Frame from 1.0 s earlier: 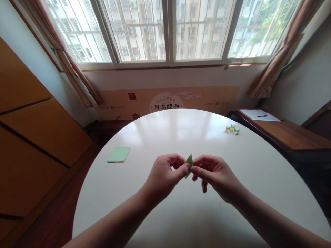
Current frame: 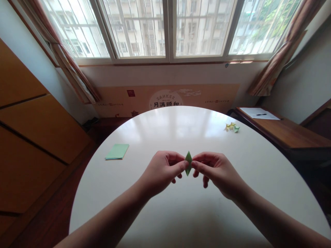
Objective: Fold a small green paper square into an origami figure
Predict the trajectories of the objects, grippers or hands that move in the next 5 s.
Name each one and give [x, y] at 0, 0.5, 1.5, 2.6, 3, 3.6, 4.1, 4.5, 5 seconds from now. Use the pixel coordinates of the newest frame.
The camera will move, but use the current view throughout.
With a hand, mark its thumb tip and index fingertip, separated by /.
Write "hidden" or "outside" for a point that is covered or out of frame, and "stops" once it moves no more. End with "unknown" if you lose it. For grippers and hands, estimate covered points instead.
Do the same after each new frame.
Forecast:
left hand: [190, 165]/[191, 169] [191, 163]/[189, 171] [190, 168]/[189, 173] [190, 164]/[189, 169] [192, 165]/[191, 170] [189, 160]/[188, 165] [190, 157]/[189, 168] [191, 162]/[191, 166] [190, 158]/[189, 162]
right hand: [190, 167]/[187, 164] [188, 167]/[187, 167] [189, 166]/[191, 170] [186, 169]/[188, 170] [187, 170]/[190, 174] [188, 170]/[192, 174] [187, 165]/[190, 173] [190, 163]/[191, 173] [193, 159]/[193, 166]

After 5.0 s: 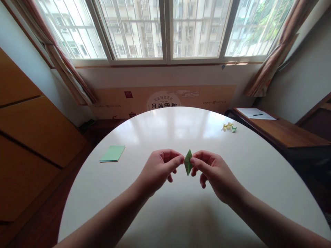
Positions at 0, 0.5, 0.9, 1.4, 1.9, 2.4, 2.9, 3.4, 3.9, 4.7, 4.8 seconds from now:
left hand: [186, 158]/[186, 163] [187, 163]/[186, 166] [190, 164]/[187, 169] [187, 163]/[185, 163] [185, 163]/[189, 166] [190, 166]/[187, 165] [188, 164]/[186, 164] stops
right hand: [189, 160]/[189, 166] [187, 162]/[182, 163] [189, 162]/[186, 169] [188, 163]/[185, 169] [188, 164]/[185, 164] [188, 163]/[186, 168] [189, 165]/[182, 165] [189, 163]/[183, 164] [188, 165]/[182, 164] [187, 166]/[183, 166] [187, 168]/[183, 167]

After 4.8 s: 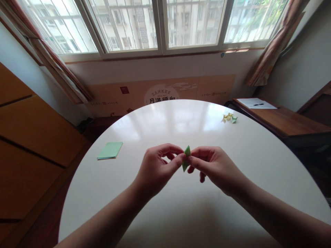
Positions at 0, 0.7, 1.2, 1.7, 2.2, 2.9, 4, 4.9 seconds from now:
left hand: [185, 156]/[186, 157] [185, 156]/[183, 154] [183, 159]/[186, 154] [183, 158]/[187, 156] [187, 157]/[187, 161] [186, 154]/[185, 157] [185, 159]/[185, 162] [188, 161]/[184, 169]
right hand: [184, 161]/[180, 160] [186, 156]/[183, 158] [187, 155]/[181, 156] [185, 161]/[182, 159] [187, 156]/[185, 159] [185, 157]/[183, 161] [184, 160]/[186, 166] [185, 157]/[186, 163]

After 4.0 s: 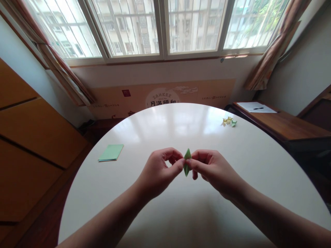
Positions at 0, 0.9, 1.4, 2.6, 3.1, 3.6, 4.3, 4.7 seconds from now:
left hand: [185, 162]/[185, 165] [188, 164]/[184, 172] [187, 163]/[181, 171] [185, 163]/[184, 171] [187, 165]/[184, 174] [189, 164]/[188, 171] [186, 164]/[185, 172] [186, 160]/[186, 168]
right hand: [184, 163]/[186, 169] [186, 160]/[187, 166] [186, 163]/[187, 168] [190, 168]/[191, 172] [192, 166]/[192, 169] [188, 160]/[191, 166] [187, 158]/[189, 164] [186, 156]/[186, 162]

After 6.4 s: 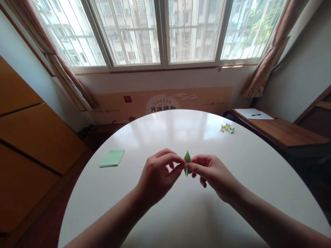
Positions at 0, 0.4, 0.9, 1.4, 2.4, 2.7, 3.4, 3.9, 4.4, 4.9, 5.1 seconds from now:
left hand: [183, 165]/[185, 167] [182, 163]/[187, 164] [186, 164]/[184, 157] [189, 165]/[189, 166] [185, 165]/[184, 171] [186, 166]/[186, 172] [183, 164]/[184, 173] [185, 169]/[186, 173] stops
right hand: [185, 165]/[185, 171] [188, 167]/[180, 166] [184, 163]/[188, 168] [184, 165]/[184, 164] [183, 169]/[181, 166] [184, 168]/[182, 168] stops

